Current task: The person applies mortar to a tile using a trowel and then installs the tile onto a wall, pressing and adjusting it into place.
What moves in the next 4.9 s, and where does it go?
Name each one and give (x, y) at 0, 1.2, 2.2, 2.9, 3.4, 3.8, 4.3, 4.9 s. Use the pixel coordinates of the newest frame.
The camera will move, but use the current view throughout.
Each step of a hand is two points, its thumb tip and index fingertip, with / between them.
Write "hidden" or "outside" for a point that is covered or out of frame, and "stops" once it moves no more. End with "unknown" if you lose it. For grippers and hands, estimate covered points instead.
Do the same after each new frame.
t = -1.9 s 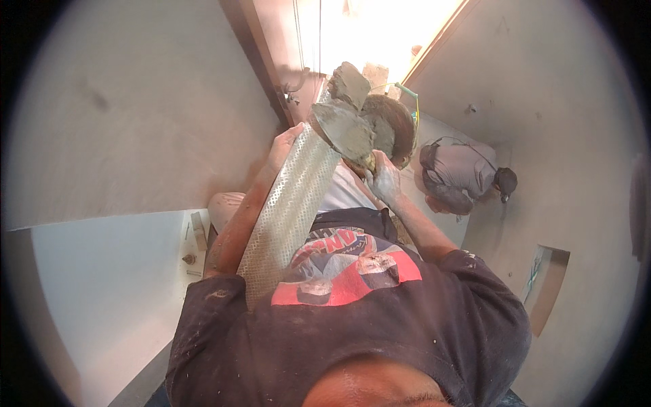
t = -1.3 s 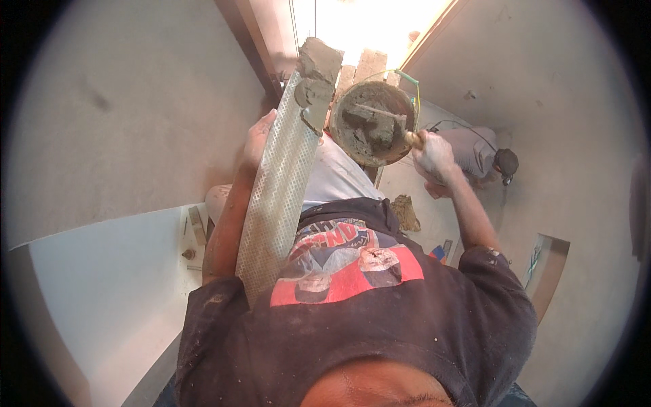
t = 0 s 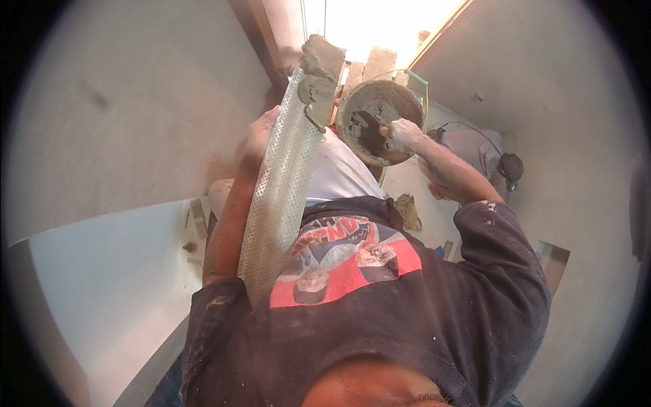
trowel with wooden handle: (378, 130) (379, 140) (359, 138) (389, 154) (368, 155) (366, 156) (376, 163) (332, 150)
left hand: (278, 108)/(302, 107) (285, 104)/(303, 100) (288, 95)/(309, 95) (277, 95)/(300, 93) (260, 98)/(291, 99) (270, 100)/(299, 101) (274, 92)/(295, 94) (282, 86)/(300, 83)
right hand: (394, 141)/(396, 138) (406, 178)/(399, 173) (365, 178)/(374, 159) (404, 163)/(410, 158) (374, 158)/(377, 162) (374, 160)/(373, 162) (390, 195)/(384, 188) (338, 194)/(349, 170)

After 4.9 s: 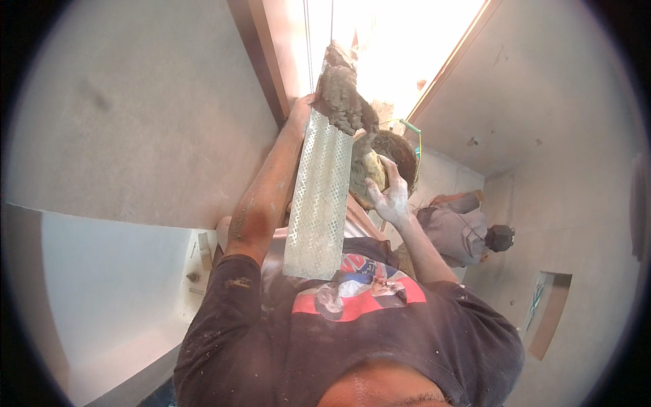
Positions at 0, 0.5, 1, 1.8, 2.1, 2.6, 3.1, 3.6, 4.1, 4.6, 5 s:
trowel with wooden handle: (364, 137) (356, 146) (369, 172) (376, 153) (391, 135) (402, 119) (387, 111) (378, 107) (365, 81) (360, 80) (373, 98)
left hand: (319, 94)/(333, 92) (316, 99)/(330, 96) (313, 103)/(326, 102) (313, 100)/(327, 99) (314, 99)/(328, 99) (316, 98)/(329, 92) (310, 94)/(326, 96) (309, 92)/(325, 94) (290, 92)/(313, 90) (284, 88)/(315, 81) (283, 91)/(309, 86)
right hand: (370, 180)/(379, 157) (355, 181)/(364, 164) (369, 209)/(379, 193) (375, 195)/(382, 179) (388, 183)/(396, 168) (417, 160)/(421, 132) (440, 148)/(427, 120) (432, 138)/(418, 116) (425, 98)/(409, 85) (425, 89)/(398, 77) (445, 122)/(422, 95)

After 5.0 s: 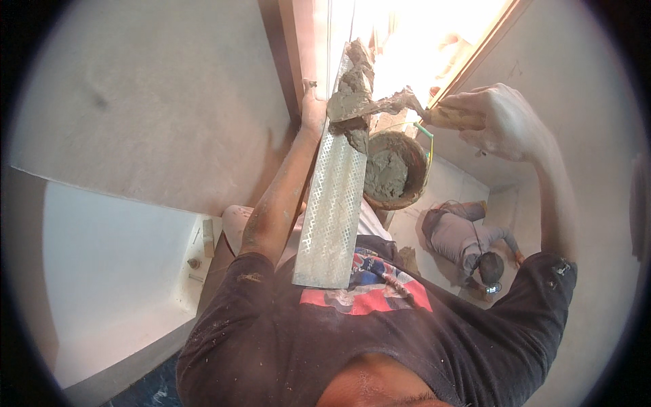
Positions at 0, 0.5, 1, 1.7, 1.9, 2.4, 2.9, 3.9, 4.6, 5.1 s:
long narrow tile: (342, 157) (337, 155) (337, 154) (333, 157) (338, 157) (336, 157) (338, 161) (329, 162) (323, 166) (330, 165)
trowel with wooden handle: (399, 102) (429, 105) (411, 132) (417, 100) (409, 113) (418, 99) (398, 92) (433, 164) (404, 181) (394, 191)
left hand: (300, 78)/(328, 74) (310, 83)/(331, 88) (315, 81)/(335, 80) (310, 87)/(329, 91) (316, 81)/(341, 84) (312, 86)/(335, 88) (315, 87)/(341, 89) (313, 84)/(338, 91) (302, 86)/(323, 90) (314, 83)/(336, 89)
right hand: (473, 139)/(452, 105) (474, 170)/(471, 137) (440, 191)/(442, 163) (451, 163)/(456, 134) (442, 168)/(444, 139) (451, 162)/(453, 130) (438, 132)/(432, 110) (457, 182)/(457, 173) (413, 189)/(418, 187) (404, 190)/(405, 199)

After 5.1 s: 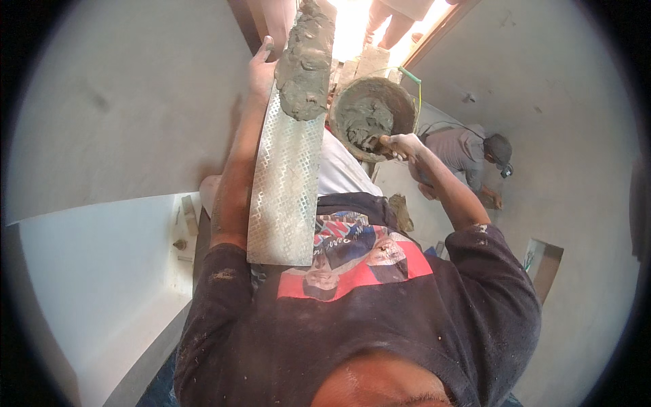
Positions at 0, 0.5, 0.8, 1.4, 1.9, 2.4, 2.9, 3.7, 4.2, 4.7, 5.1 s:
long narrow tile: (294, 122) (297, 120) (302, 116) (313, 110) (316, 111) (306, 116) (309, 117) (305, 119) (305, 117) (315, 109) (319, 114)
trowel with wooden handle: (374, 140) (381, 137) (389, 132) (356, 147) (359, 153) (397, 116) (388, 128) (379, 144) (374, 147) (385, 151) (345, 174)
left hand: (265, 39)/(292, 40) (263, 42)/(285, 42) (266, 43)/(292, 41) (281, 45)/(301, 39) (288, 52)/(301, 44) (276, 54)/(295, 49) (289, 50)/(299, 47) (282, 51)/(302, 48) (280, 55)/(289, 49) (291, 55)/(292, 46) (292, 57)/(300, 51)
right hand: (385, 139)/(387, 149) (406, 157)/(401, 159) (427, 176)/(418, 167) (370, 185)/(374, 167) (364, 176)/(370, 163) (423, 153)/(422, 136) (407, 136)/(407, 136) (392, 149)/(398, 147) (405, 159)/(404, 160) (419, 217)/(418, 194) (364, 200)/(373, 184)

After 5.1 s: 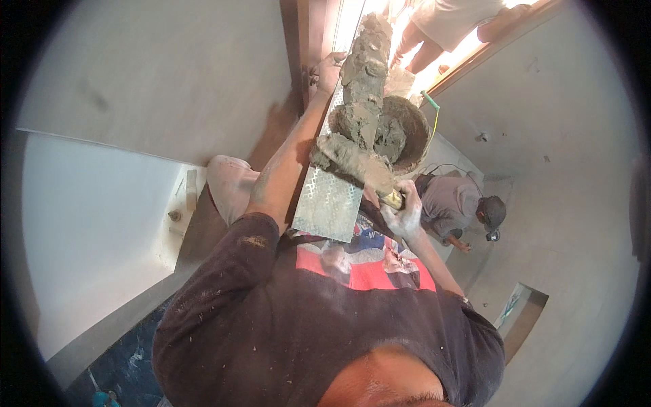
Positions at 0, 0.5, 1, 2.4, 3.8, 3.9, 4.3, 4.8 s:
trowel with wooden handle: (371, 175) (371, 188) (417, 148) (389, 139) (409, 181) (401, 185) (374, 204) (385, 203)
left hand: (341, 59)/(349, 56) (343, 63)/(347, 56) (337, 55)/(353, 53) (327, 58)/(337, 58) (333, 53)/(349, 50) (335, 54)/(351, 51) (329, 52)/(345, 48) (324, 52)/(343, 46)
right hand: (384, 201)/(395, 188) (379, 195)/(380, 178) (427, 189)/(433, 179) (405, 156)/(407, 150) (410, 235)/(422, 216) (400, 232)/(413, 216) (377, 216)/(383, 203) (382, 211)/(387, 192)

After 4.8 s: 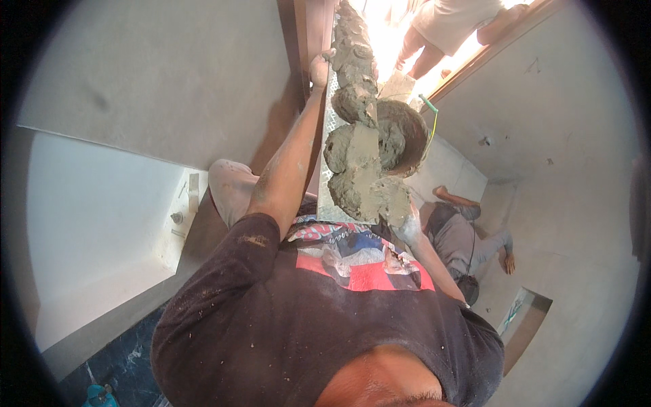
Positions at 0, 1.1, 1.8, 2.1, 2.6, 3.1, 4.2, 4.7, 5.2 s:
long narrow tile: (353, 104) (362, 101) (335, 63) (281, 50) (127, 99) (140, 148) hidden hidden hidden
trowel with wooden handle: (392, 203) hidden (364, 161) (364, 161) (364, 161) hidden hidden hidden hidden
left hand: (325, 51)/(342, 44) (319, 55)/(334, 44) (259, 30)/(292, 14) (216, 41)/(251, 12) (112, 146)/(117, 89) (102, 265)/(67, 209) unknown
right hand: (389, 212)/(394, 192) (414, 220)/(403, 180) unknown

